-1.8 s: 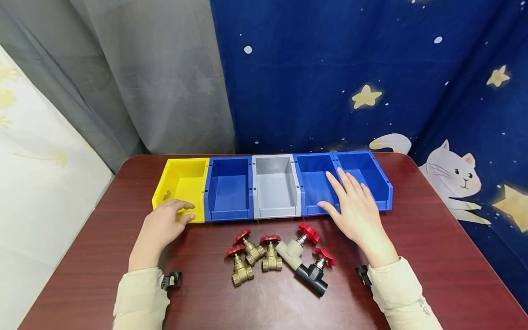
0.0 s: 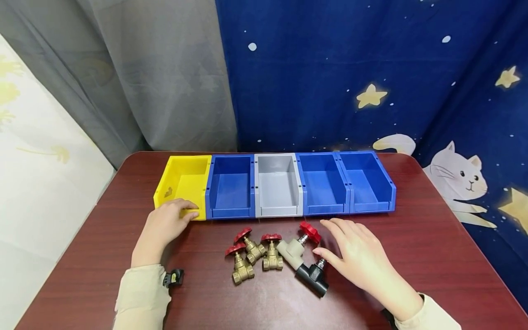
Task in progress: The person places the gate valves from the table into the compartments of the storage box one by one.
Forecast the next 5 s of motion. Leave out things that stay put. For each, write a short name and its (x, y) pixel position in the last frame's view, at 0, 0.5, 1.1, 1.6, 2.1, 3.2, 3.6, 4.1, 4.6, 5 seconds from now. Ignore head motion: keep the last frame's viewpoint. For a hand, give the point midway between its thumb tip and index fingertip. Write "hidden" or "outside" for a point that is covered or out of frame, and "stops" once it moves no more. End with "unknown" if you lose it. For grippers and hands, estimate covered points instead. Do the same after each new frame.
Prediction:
black gate valve with red handwheel: (315, 272) (315, 272) (315, 272) (313, 274) (312, 274) (331, 268) (339, 255) (347, 237) (359, 222) (366, 209)
right hand: (315, 237) (311, 257) (303, 271) (303, 270) (305, 269) (322, 264) (329, 249) (337, 232) (349, 217) (355, 205)

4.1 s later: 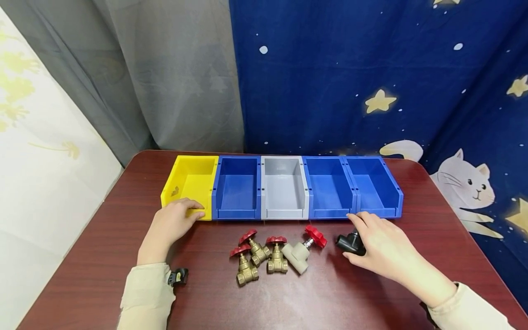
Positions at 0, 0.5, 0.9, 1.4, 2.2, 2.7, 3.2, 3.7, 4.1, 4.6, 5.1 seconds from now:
black gate valve with red handwheel: (352, 242) (365, 227) (372, 215) (375, 205) (372, 192) (368, 191) (363, 191) stops
right hand: (343, 237) (355, 222) (361, 210) (366, 200) (363, 187) (358, 188) (353, 189) (352, 188) (352, 188) (354, 188) (359, 188)

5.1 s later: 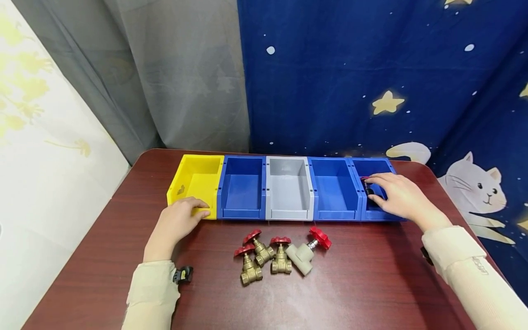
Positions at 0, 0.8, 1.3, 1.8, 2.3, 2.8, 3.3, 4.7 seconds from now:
right hand: (365, 190) (368, 202) (357, 212) (342, 222) (327, 230) (313, 237) (304, 243) (301, 246)

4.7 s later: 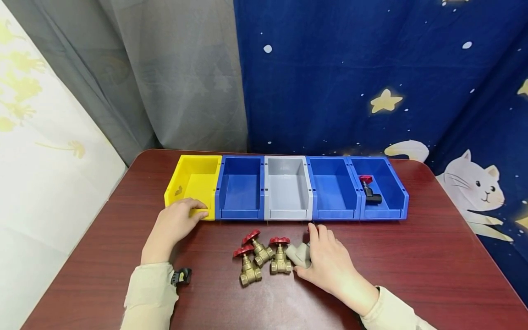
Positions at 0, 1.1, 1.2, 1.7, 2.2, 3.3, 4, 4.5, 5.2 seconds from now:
off-white gate valve with red handwheel: (303, 252) (313, 249) (314, 249) (322, 245) (334, 232) (340, 201) (335, 194) (330, 191) (326, 192)
right hand: (300, 247) (309, 244) (309, 244) (315, 240) (327, 227) (334, 196) (328, 189) (323, 189) (319, 190)

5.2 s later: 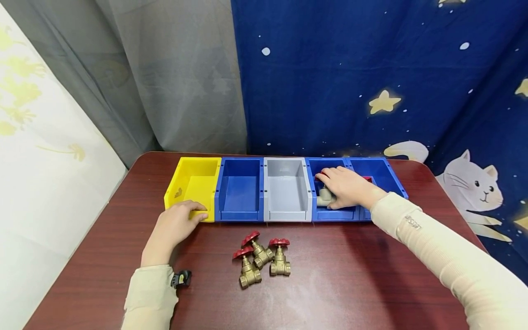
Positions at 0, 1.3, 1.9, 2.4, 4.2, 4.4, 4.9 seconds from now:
right hand: (318, 191) (319, 191) (323, 185) (326, 191) (370, 199) (373, 200) (371, 207)

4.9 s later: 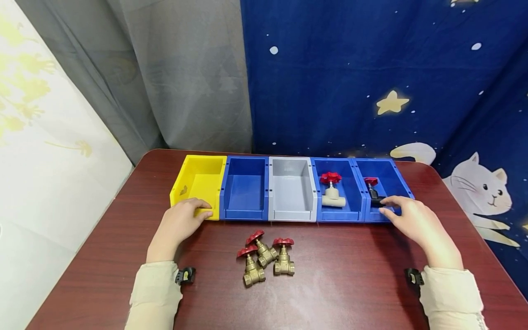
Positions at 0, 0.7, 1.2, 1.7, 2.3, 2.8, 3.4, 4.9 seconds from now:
left hand: (204, 212) (205, 212) (203, 209) (207, 206) (229, 210) (249, 219) (272, 234) (285, 263)

